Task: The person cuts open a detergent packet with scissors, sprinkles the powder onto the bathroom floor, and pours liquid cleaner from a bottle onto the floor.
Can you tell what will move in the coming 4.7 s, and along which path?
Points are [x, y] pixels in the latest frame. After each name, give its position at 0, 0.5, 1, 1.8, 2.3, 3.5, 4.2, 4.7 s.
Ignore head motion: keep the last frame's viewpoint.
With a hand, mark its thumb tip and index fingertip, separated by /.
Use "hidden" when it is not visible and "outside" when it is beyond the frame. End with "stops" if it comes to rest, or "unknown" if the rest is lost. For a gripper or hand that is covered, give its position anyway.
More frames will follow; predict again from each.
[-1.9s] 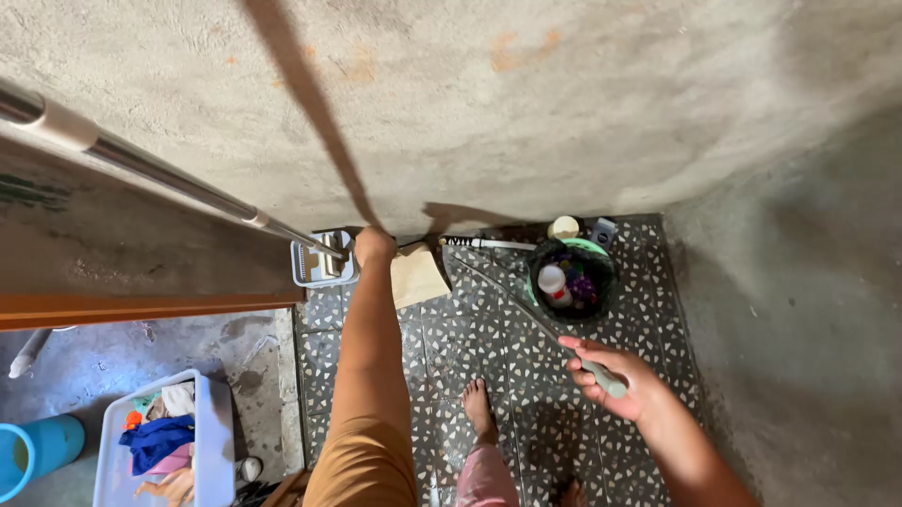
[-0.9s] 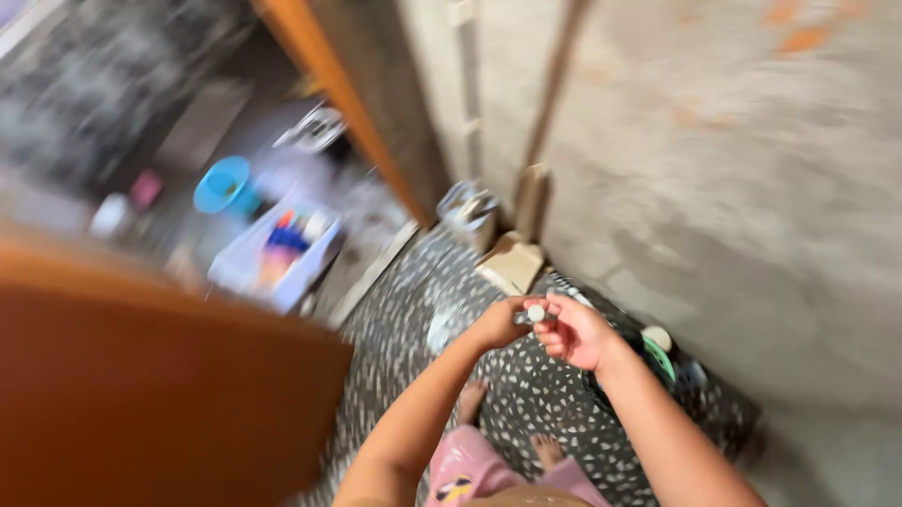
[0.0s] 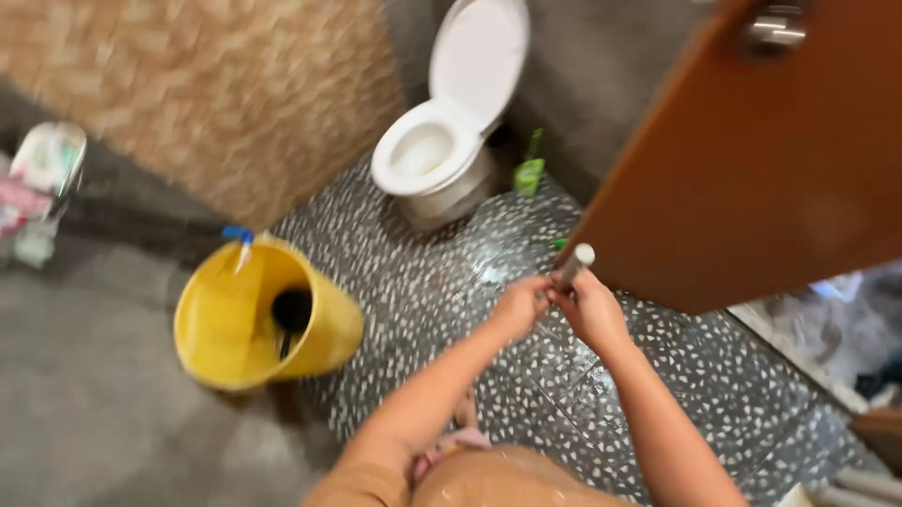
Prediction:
metal rod tool with grey handle: [567, 273] [408, 153] [329, 66] outside outside outside hidden hidden
left hand: [550, 298]/[562, 284] [395, 171]/[392, 155] [323, 79]/[315, 66] [328, 10]/outside outside outside [231, 68]/[230, 68] [151, 199]/[152, 200]
right hand: [553, 294]/[556, 281] [402, 168]/[399, 161] [326, 76]/[320, 70] outside outside outside [271, 55]/[264, 51] [185, 164]/[178, 167]

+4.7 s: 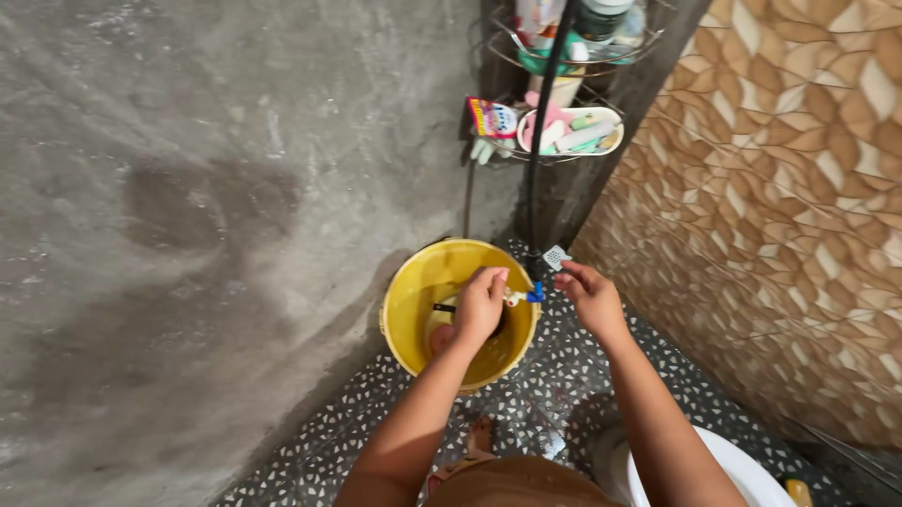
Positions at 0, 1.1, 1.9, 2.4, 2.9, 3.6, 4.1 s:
pink and white detergent packet: [493, 118] [451, 164] [418, 236] [408, 273] [416, 272] [422, 280] [397, 295]
left hand: [504, 274]/[504, 271] [428, 161]/[429, 162] [397, 211]/[392, 213] [373, 271]/[375, 267] [389, 266]/[390, 263] [426, 264]/[415, 259] [386, 284]/[381, 283]
right hand: [569, 280]/[564, 266] [479, 201]/[473, 193] [407, 212]/[407, 203] [395, 260]/[398, 254] [406, 247]/[408, 249] [430, 256]/[428, 252] [391, 277]/[394, 269]

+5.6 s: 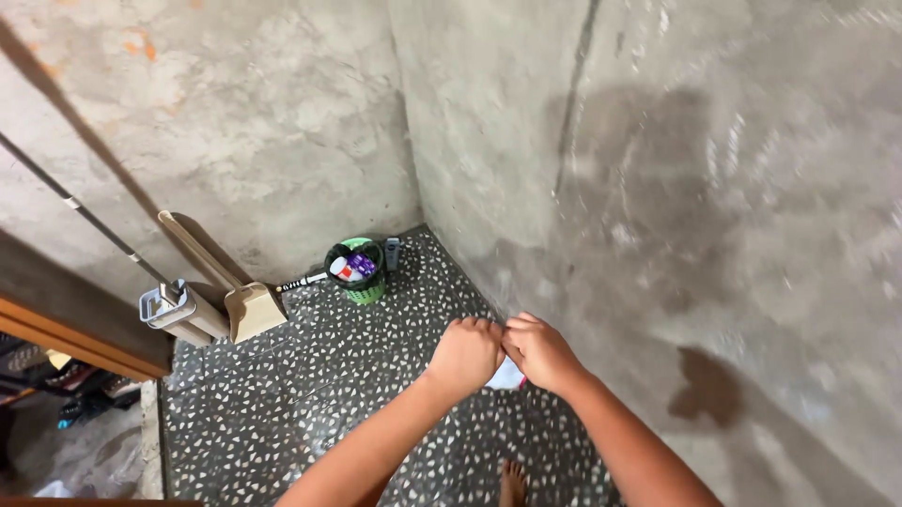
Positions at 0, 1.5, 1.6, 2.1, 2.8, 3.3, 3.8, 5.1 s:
pink and white detergent packet: [507, 370] outside outside outside [596, 233] [548, 290] [503, 296] [315, 290]
blue-handled scissors: hidden outside outside outside [658, 272] [608, 324] [547, 330] [349, 279]
left hand: [498, 349]/[489, 343] outside outside outside [596, 215]/[586, 226] [556, 273]/[550, 279] [517, 286]/[519, 289] [323, 269]/[333, 274]
right hand: [505, 343]/[510, 346] outside outside outside [663, 278]/[655, 259] [611, 346]/[604, 316] [549, 344]/[548, 330] [358, 275]/[345, 285]

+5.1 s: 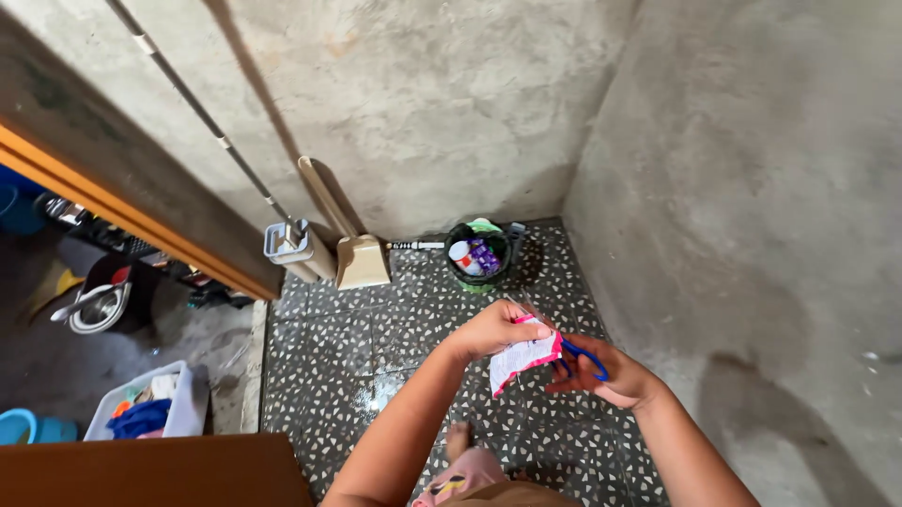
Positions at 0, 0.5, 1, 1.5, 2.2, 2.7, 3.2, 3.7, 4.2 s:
pink and white detergent packet: [524, 355] [498, 295] [527, 215] [559, 195] [547, 206] [528, 290] outside outside outside
blue-handled scissors: [567, 349] [519, 272] [555, 208] [582, 191] [574, 205] [602, 308] outside outside hidden
left hand: [544, 333]/[549, 337] [512, 276]/[513, 282] [506, 195]/[509, 202] [496, 205]/[495, 200] [534, 215]/[543, 194] [521, 305]/[527, 297] outside outside outside
right hand: [588, 356]/[553, 348] [535, 278]/[519, 293] [534, 215]/[541, 208] [563, 196]/[568, 190] [555, 206]/[560, 201] [580, 301]/[594, 305] outside outside unknown

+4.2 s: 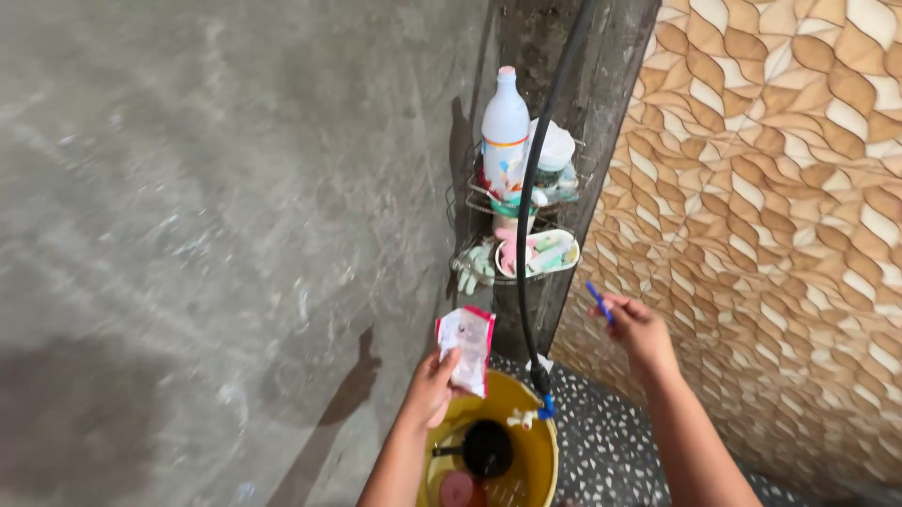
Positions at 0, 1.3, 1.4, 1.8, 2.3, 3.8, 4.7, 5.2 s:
pink and white detergent packet: [465, 348] [417, 292] [409, 297] [270, 453] outside outside outside hidden
blue-handled scissors: [599, 301] [520, 149] [520, 149] hidden hidden hidden hidden hidden
left hand: [454, 351]/[466, 345] [415, 305]/[416, 294] [405, 317]/[399, 300] [277, 493]/[281, 486] outside unknown
right hand: [608, 304]/[600, 297] [520, 168]/[538, 144] [509, 190]/[520, 169] [321, 430]/[308, 443] outside outside outside unknown

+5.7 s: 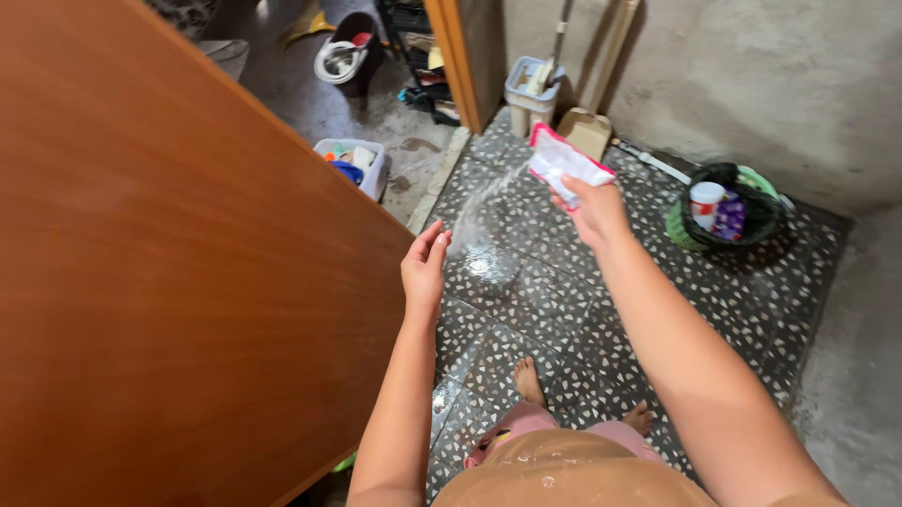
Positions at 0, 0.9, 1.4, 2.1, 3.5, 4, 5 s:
pink and white detergent packet: [567, 163] outside outside outside outside outside outside
left hand: [441, 238]/[440, 223] [741, 282]/[746, 266] outside outside outside outside outside
right hand: [563, 178]/[561, 166] outside outside outside outside outside outside

